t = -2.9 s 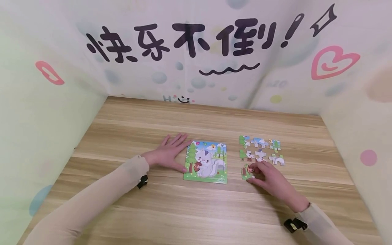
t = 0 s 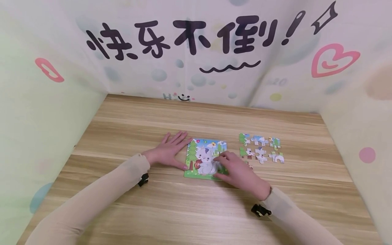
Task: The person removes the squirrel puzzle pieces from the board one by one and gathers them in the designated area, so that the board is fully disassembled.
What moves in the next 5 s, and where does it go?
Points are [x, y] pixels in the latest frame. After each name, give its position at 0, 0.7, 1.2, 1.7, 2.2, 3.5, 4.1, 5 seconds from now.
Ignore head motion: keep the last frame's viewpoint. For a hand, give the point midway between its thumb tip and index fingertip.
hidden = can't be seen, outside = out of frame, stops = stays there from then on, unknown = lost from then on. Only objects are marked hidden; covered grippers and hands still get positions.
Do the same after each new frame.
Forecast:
white squirrel body puzzle piece: [205, 169] [205, 169] [205, 169] [206, 170] [206, 170] [206, 169] [206, 170] [212, 173]

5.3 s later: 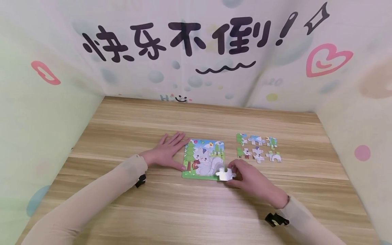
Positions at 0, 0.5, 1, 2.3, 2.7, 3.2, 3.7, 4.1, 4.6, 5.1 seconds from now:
white squirrel body puzzle piece: [225, 175] [252, 171] [261, 172] stops
right hand: [227, 175] [253, 173] [262, 173] [264, 172] [263, 172] [250, 167] [222, 169] [213, 173] stops

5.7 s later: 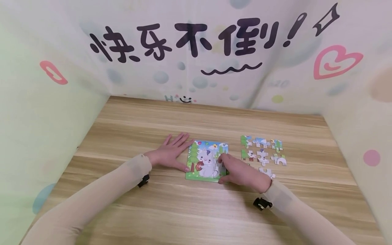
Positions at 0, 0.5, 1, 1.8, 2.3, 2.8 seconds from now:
squirrel tail and grass corner puzzle piece: [220, 171] [222, 171] [240, 175] [279, 172] [286, 175] [284, 175]
right hand: [217, 172] [221, 172] [238, 175] [280, 173] [286, 176] [284, 178]

